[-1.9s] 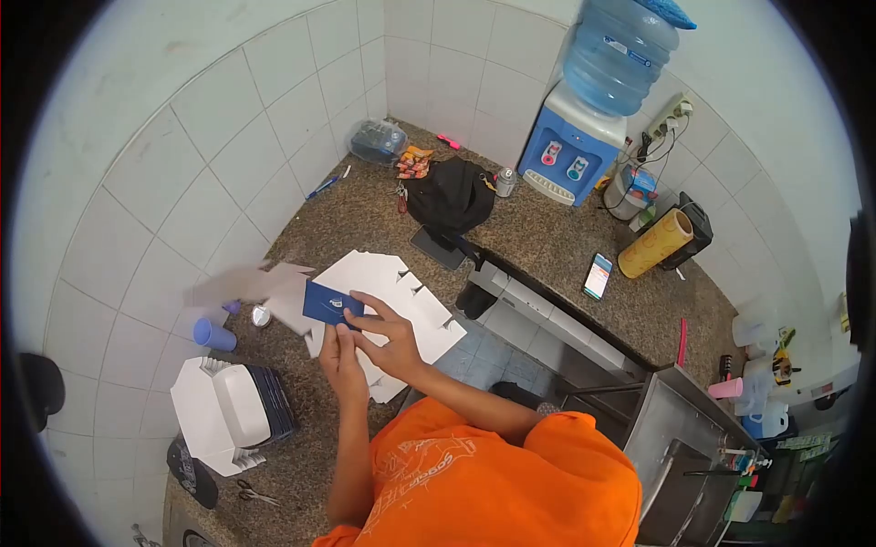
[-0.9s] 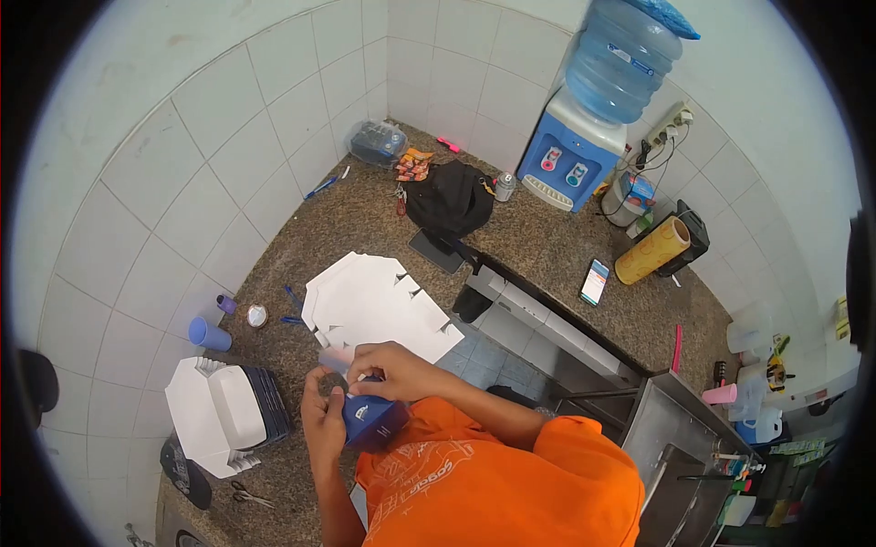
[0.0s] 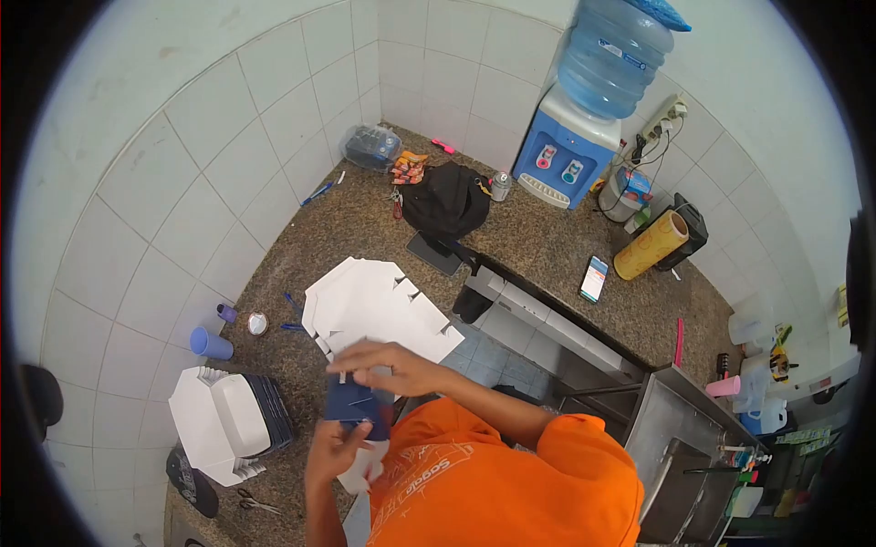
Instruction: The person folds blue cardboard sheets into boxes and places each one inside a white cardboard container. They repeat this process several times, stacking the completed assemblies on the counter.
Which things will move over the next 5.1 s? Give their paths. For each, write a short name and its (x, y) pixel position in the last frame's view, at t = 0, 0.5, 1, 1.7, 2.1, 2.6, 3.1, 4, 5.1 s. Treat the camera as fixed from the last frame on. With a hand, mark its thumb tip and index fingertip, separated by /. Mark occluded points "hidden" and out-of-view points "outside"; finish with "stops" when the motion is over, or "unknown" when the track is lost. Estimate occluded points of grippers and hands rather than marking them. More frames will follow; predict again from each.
blue and white cardboard box: (356, 410) (396, 421) (382, 424) (300, 379) (307, 357) (336, 400) (319, 403) (227, 426) (225, 420)
left hand: (359, 418)/(358, 410) (383, 430)/(388, 440) (366, 428)/(373, 438) (301, 378)/(311, 376) (306, 372)/(321, 361) (313, 436)/(319, 395) (304, 430)/(310, 406) (272, 455)/(263, 458) (271, 457)/(243, 462)
right hand: (357, 384)/(335, 371) (372, 413)/(356, 400) (369, 417)/(364, 415) (331, 376)/(322, 353) (324, 373)/(331, 363) (320, 390)/(313, 361) (316, 350)/(316, 334) (218, 382)/(209, 377) (241, 460)/(240, 450)

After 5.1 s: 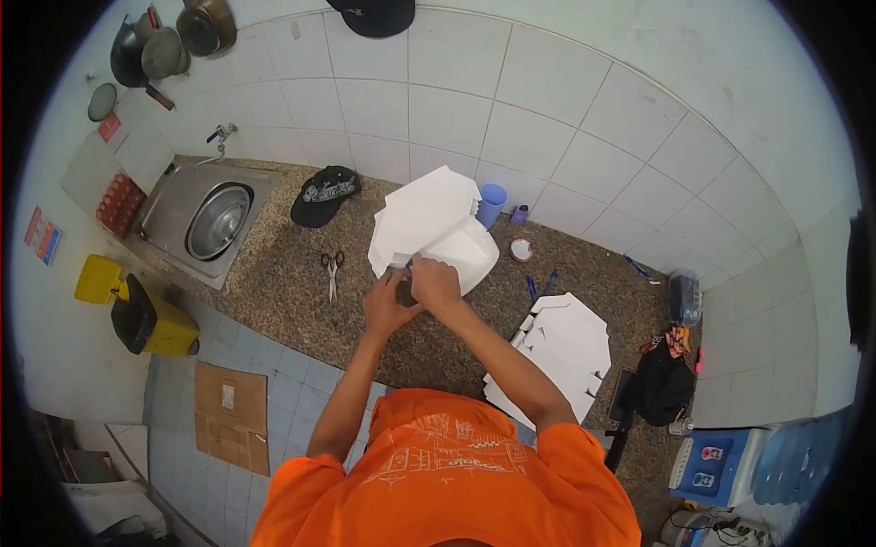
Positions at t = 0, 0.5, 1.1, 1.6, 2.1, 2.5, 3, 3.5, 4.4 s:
blue and white cardboard box: (554, 356) (554, 356) (554, 356) (554, 356) (556, 371) (560, 352) (558, 327) (561, 312) (504, 395)
left hand: (424, 305)/(407, 272) (440, 307)/(411, 275) (443, 298)/(408, 274) (484, 339)/(479, 320) (526, 348)/(526, 347) (530, 356)/(532, 345) (578, 322)/(578, 321) (585, 320)/(593, 324) (520, 368)/(529, 357)
right hand: (411, 272)/(420, 268) (439, 233)/(451, 232) (504, 288)/(518, 270) (517, 423)/(530, 376) (567, 391)/(568, 389) (584, 398)/(586, 397) (559, 375)/(591, 353) (573, 360)/(590, 339) (541, 373)/(547, 364)

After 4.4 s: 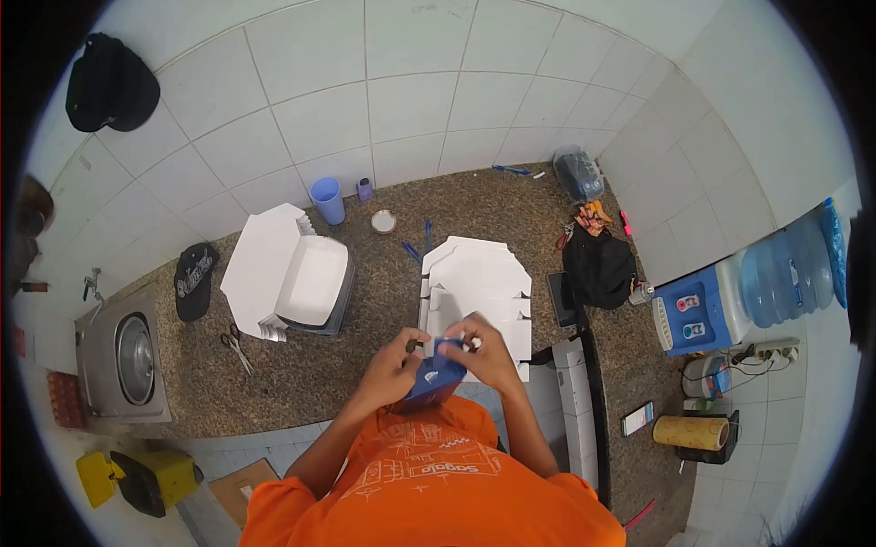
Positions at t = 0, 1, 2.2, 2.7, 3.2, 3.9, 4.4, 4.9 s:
blue and white cardboard box: (433, 376) (438, 371) (433, 393) (410, 304) (392, 298) (439, 360) (414, 319) (320, 287)
left hand: (419, 354)/(424, 337) (426, 391)/(427, 388) (429, 385)/(433, 389) (406, 309)/(409, 304) (421, 308)/(433, 315) (402, 355)/(428, 341) (377, 318)/(402, 306) (335, 340)/(309, 311)
right hand: (443, 348)/(445, 335) (440, 343)/(432, 326) (428, 367)/(418, 364) (422, 354)/(430, 340) (427, 325)/(431, 313) (462, 323)/(462, 312) (448, 310)/(444, 293) (341, 272)/(339, 255)

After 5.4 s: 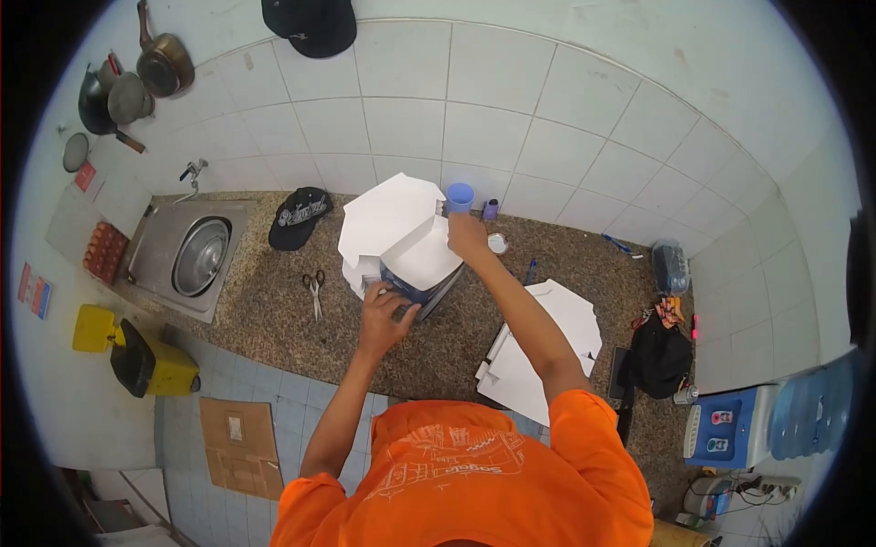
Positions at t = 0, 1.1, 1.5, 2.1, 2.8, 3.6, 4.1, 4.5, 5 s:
blue and white cardboard box: (550, 345) (550, 345) (550, 345) (550, 345) (548, 342) (556, 335) (549, 298) (547, 293) (563, 297)
left hand: (415, 308)/(408, 303) (423, 306)/(390, 283) (414, 300)/(395, 278) (419, 301)/(395, 276) (508, 345)/(512, 341) (570, 330)/(571, 322) (572, 314)/(578, 322) (566, 315)/(571, 325) (563, 324)/(566, 336)
right hand: (454, 238)/(453, 226) (440, 207)/(450, 211) (443, 220)/(446, 228) (510, 404)/(521, 365) (538, 387)/(555, 369) (576, 372)/(582, 360) (587, 353)/(594, 333) (577, 353)/(584, 333) (579, 350)/(583, 330)

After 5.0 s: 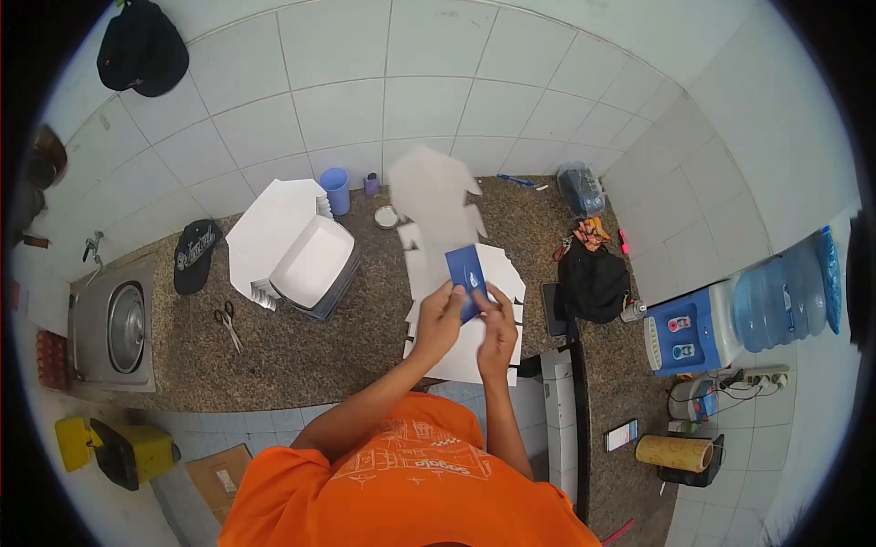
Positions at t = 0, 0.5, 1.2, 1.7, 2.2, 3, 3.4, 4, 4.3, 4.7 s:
blue and white cardboard box: (449, 260) (427, 369) (408, 355) (416, 352) (397, 378) (380, 295) (376, 293) (405, 331) (389, 320) (351, 306)
left hand: (460, 288)/(469, 298) (421, 340)/(427, 316) (400, 327)/(400, 298) (398, 368)/(397, 367) (399, 372)/(408, 371) (361, 294)/(369, 285) (378, 279)/(396, 284) (315, 296)/(347, 267) (356, 354)/(381, 323) (305, 321)/(331, 297)
right hand: (486, 310)/(485, 287) (439, 349)/(438, 337) (415, 361)/(422, 321) (440, 313)/(436, 296) (408, 365)/(394, 349) (387, 366)/(398, 344) (407, 325)/(407, 301) (436, 322)/(451, 294) (440, 238)/(416, 259) (378, 287)/(380, 268)

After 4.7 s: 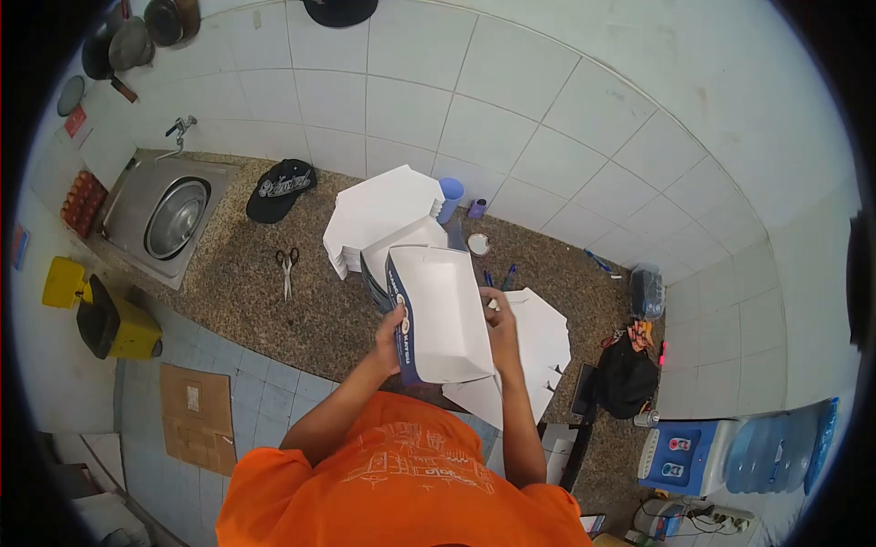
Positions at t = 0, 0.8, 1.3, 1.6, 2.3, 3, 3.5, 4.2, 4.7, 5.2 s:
blue and white cardboard box: (438, 315) (405, 247) (405, 247) (407, 244) (410, 251) (409, 256) (418, 254) stops
left hand: (399, 310)/(426, 299) (388, 303)/(379, 294) (389, 301)/(378, 297) (389, 303)/(370, 270) (389, 296)/(365, 260) (394, 295)/(365, 262) (395, 288)/(374, 260) (463, 347)/(462, 322) (486, 354)/(484, 339) (534, 335)/(535, 332)
right hand: (471, 309)/(478, 293) (441, 230)/(446, 221) (389, 304)/(396, 291) (379, 267)/(387, 261) (359, 275)/(374, 267) (441, 218)/(441, 225) (460, 231)/(460, 225) (514, 397)/(513, 393) (535, 402)/(543, 397) (522, 388)/(541, 371)

